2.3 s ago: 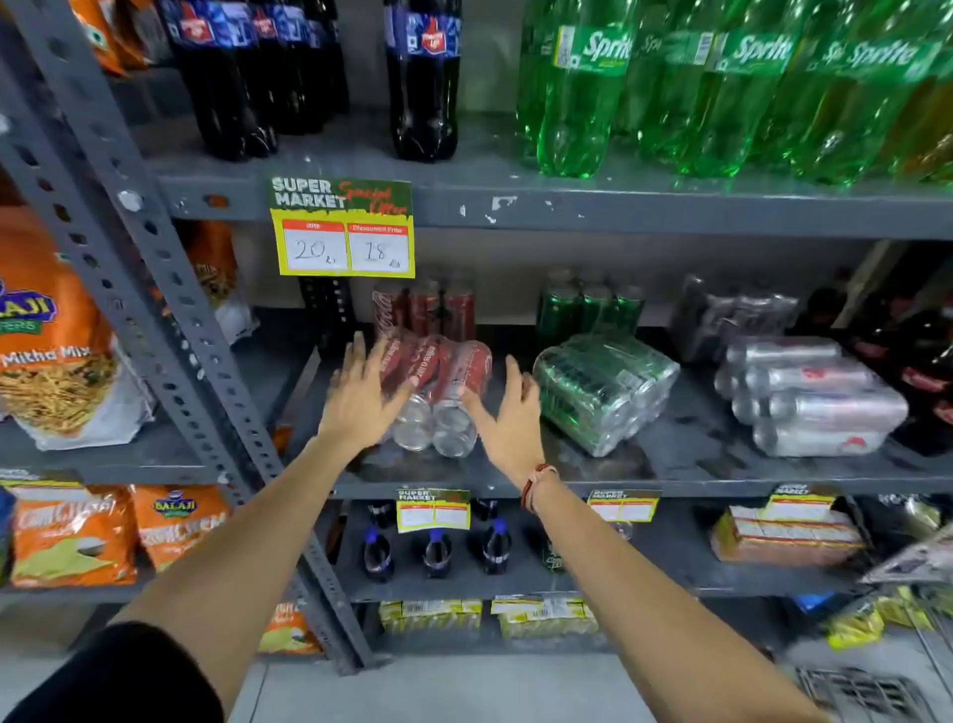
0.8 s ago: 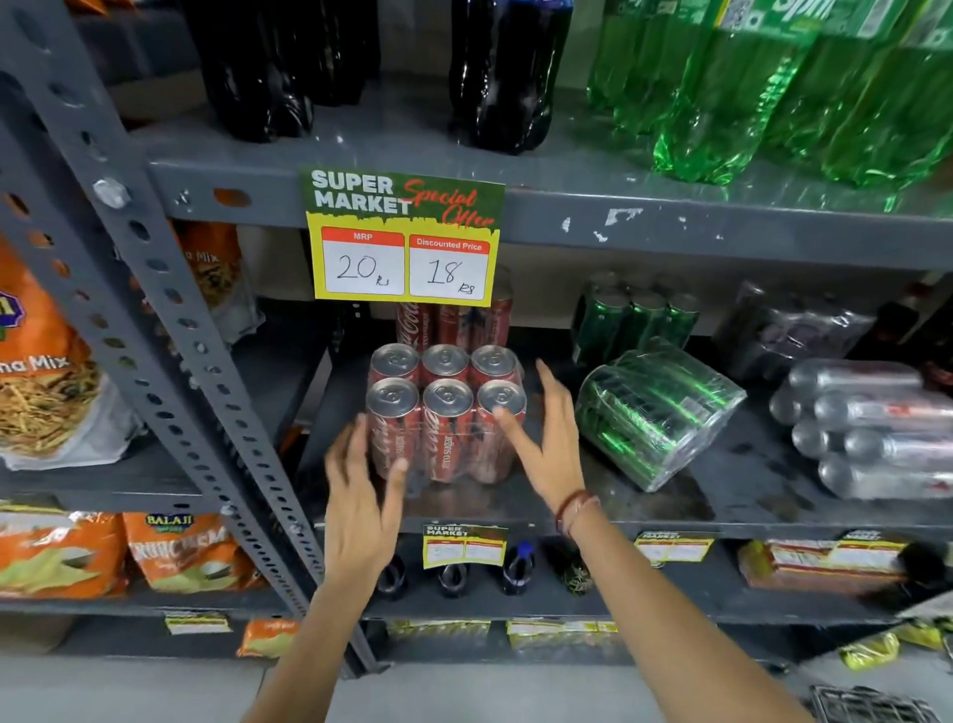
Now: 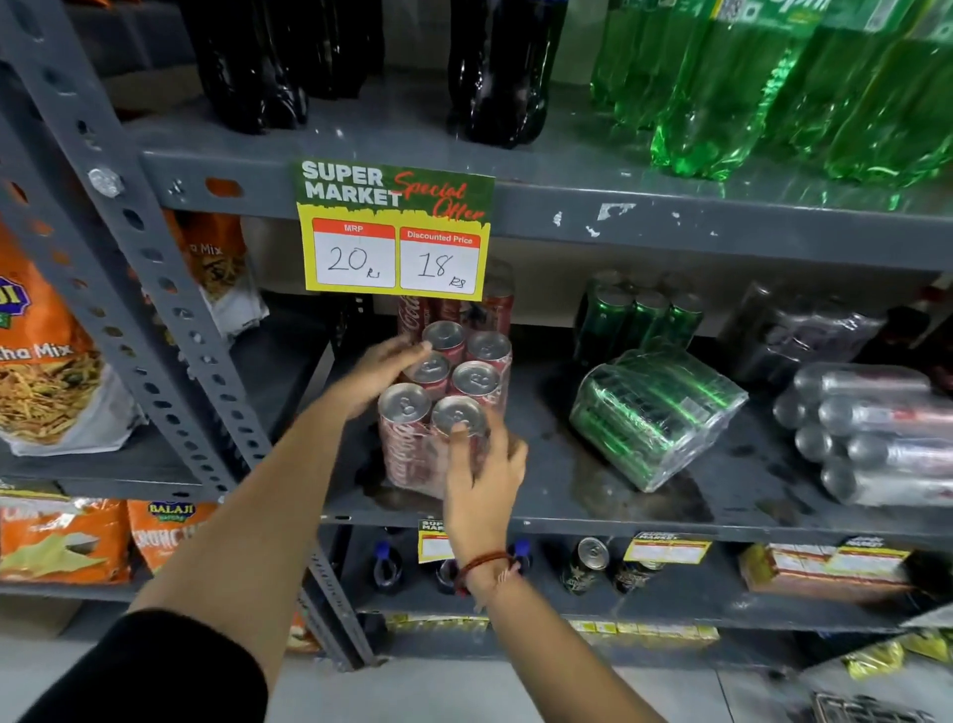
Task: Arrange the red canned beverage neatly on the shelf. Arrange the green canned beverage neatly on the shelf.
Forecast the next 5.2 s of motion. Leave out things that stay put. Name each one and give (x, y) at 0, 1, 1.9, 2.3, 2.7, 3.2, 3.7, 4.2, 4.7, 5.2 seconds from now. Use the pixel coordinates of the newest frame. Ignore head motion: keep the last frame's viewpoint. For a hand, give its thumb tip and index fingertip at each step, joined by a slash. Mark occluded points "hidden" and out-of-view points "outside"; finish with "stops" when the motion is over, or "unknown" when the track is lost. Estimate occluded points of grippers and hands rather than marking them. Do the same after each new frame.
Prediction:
six-pack of green cans: (655, 416) (655, 416) (651, 410) (646, 411) (680, 412) (695, 419) (714, 427) (694, 423) (689, 419) (680, 414)
left hand: (433, 349)/(429, 343) (432, 432)/(389, 356) (675, 409)/(592, 374) (709, 414)/(591, 372) (738, 448)/(633, 362) (710, 485)/(647, 392) (787, 469)/(674, 412) (703, 389)/(648, 343) (720, 433)/(644, 398) (688, 445)/(637, 359)
right hand: (457, 425)/(477, 404) (480, 414)/(504, 377) (679, 379)/(707, 344) (680, 388)/(674, 360) (720, 415)/(733, 354) (716, 469)/(793, 411) (797, 382)/(792, 352) (778, 420)/(763, 402) (724, 370)/(736, 349) (715, 390)/(729, 377)

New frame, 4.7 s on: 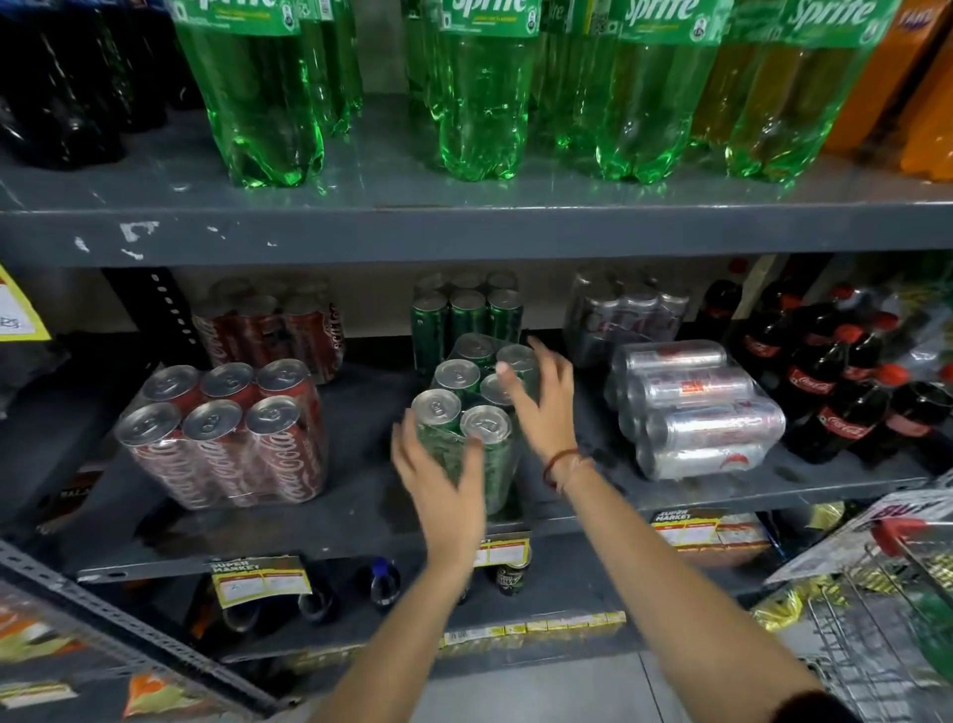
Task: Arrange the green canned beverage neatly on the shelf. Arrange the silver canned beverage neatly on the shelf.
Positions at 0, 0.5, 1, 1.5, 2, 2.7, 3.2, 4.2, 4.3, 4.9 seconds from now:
six-pack of silver cans: (694, 408) (694, 408) (694, 408) (688, 414) (683, 419) (658, 400) (629, 411) (661, 404) (666, 403) (677, 396)
left hand: (478, 433)/(411, 406) (474, 447)/(429, 365) (466, 432)/(438, 358) (727, 382)/(697, 330) (731, 380)/(713, 342) (681, 352)/(640, 326) (583, 382)/(575, 365) (634, 369)/(646, 367) (620, 360)/(638, 351) (690, 425)/(634, 346)
right hand: (498, 367)/(521, 343) (499, 388)/(524, 371) (570, 384)/(604, 358) (717, 403)/(789, 412) (717, 399)/(745, 411) (670, 409)/(714, 358) (623, 448)/(653, 400) (689, 371)/(726, 361) (684, 377)/(724, 370) (707, 410)/(748, 360)

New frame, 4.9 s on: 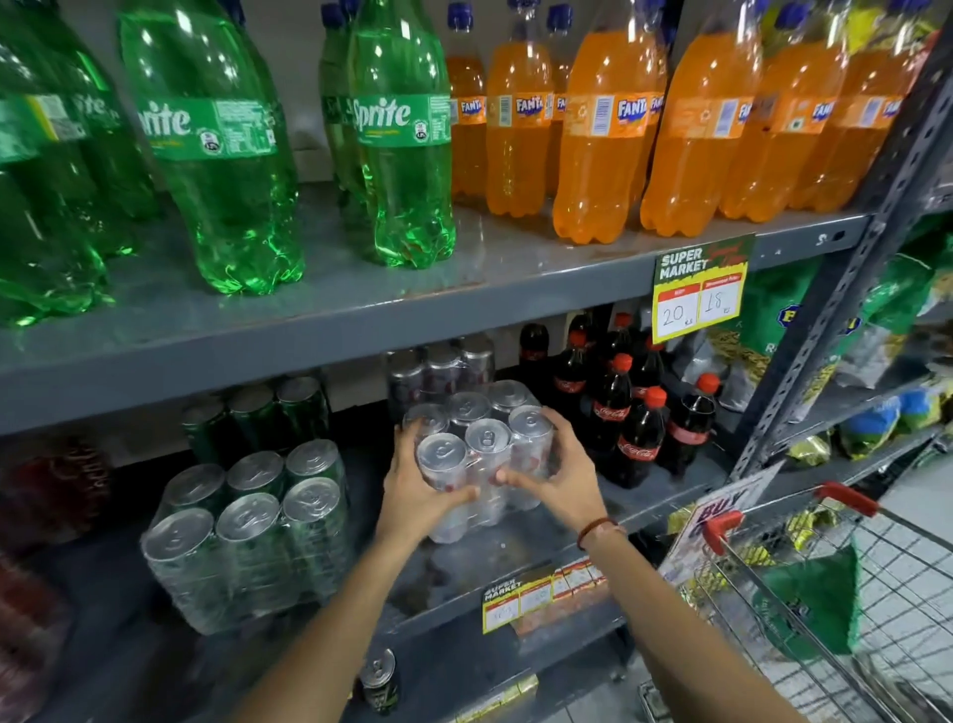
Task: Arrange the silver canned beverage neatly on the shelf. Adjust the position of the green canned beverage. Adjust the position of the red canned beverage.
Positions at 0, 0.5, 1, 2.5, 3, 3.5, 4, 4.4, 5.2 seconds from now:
six-pack of red Coca-Cola cans: (27, 634) (27, 634) (27, 634) (27, 634) (27, 634) (27, 634) (27, 634) (27, 634) (71, 592)
six-pack of green cans: (250, 534) (250, 534) (250, 534) (255, 538) (250, 563) (242, 601) (238, 604) (220, 610) (220, 610)
six-pack of silver cans: (478, 461) (477, 460) (497, 488) (526, 480) stops
left hand: (487, 493)/(426, 418) (475, 502)/(428, 421) (499, 539)/(445, 454) (234, 579)/(202, 464) (235, 609)/(199, 493) (233, 645)/(184, 521) (235, 648)/(189, 523) outside outside
right hand: (496, 475)/(532, 410) (509, 482)/(510, 400) (533, 517)/(528, 427) (271, 571)/(299, 447) (272, 599)/(288, 471) (272, 631)/(285, 495) (272, 633)/(286, 497) outside/(102, 501) outside

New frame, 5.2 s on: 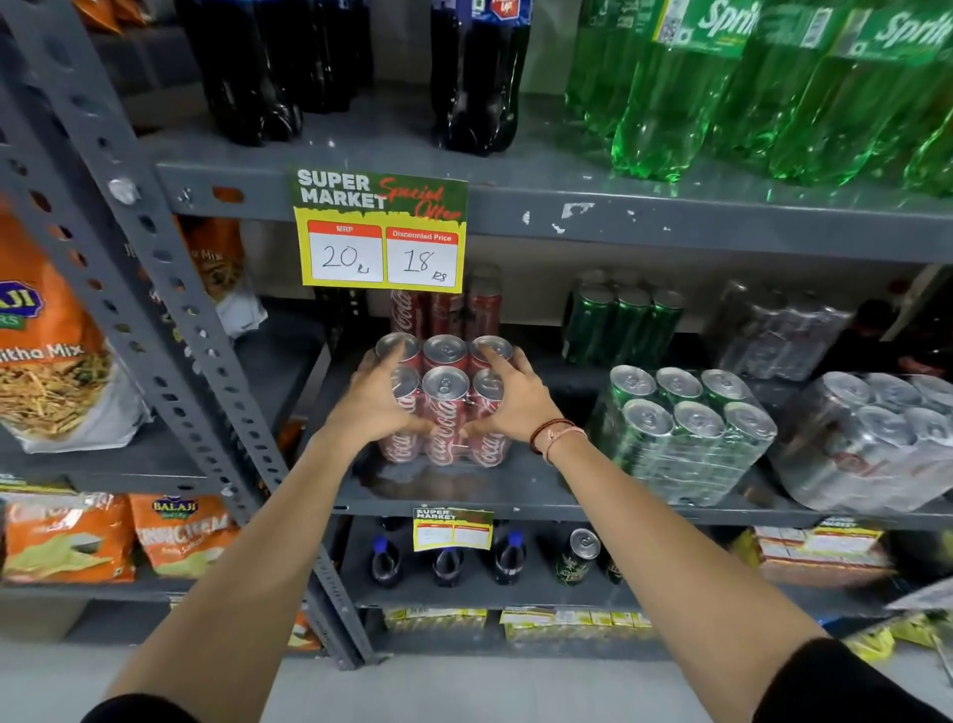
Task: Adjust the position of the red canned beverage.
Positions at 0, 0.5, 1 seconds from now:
six-pack of red Coca-Cola cans: (444, 400) (444, 428) (444, 430)
left hand: (440, 429)/(406, 335) (438, 460)/(398, 362) (440, 462)/(396, 364)
right hand: (460, 430)/(479, 344) (463, 461)/(482, 366) (459, 467)/(481, 368)

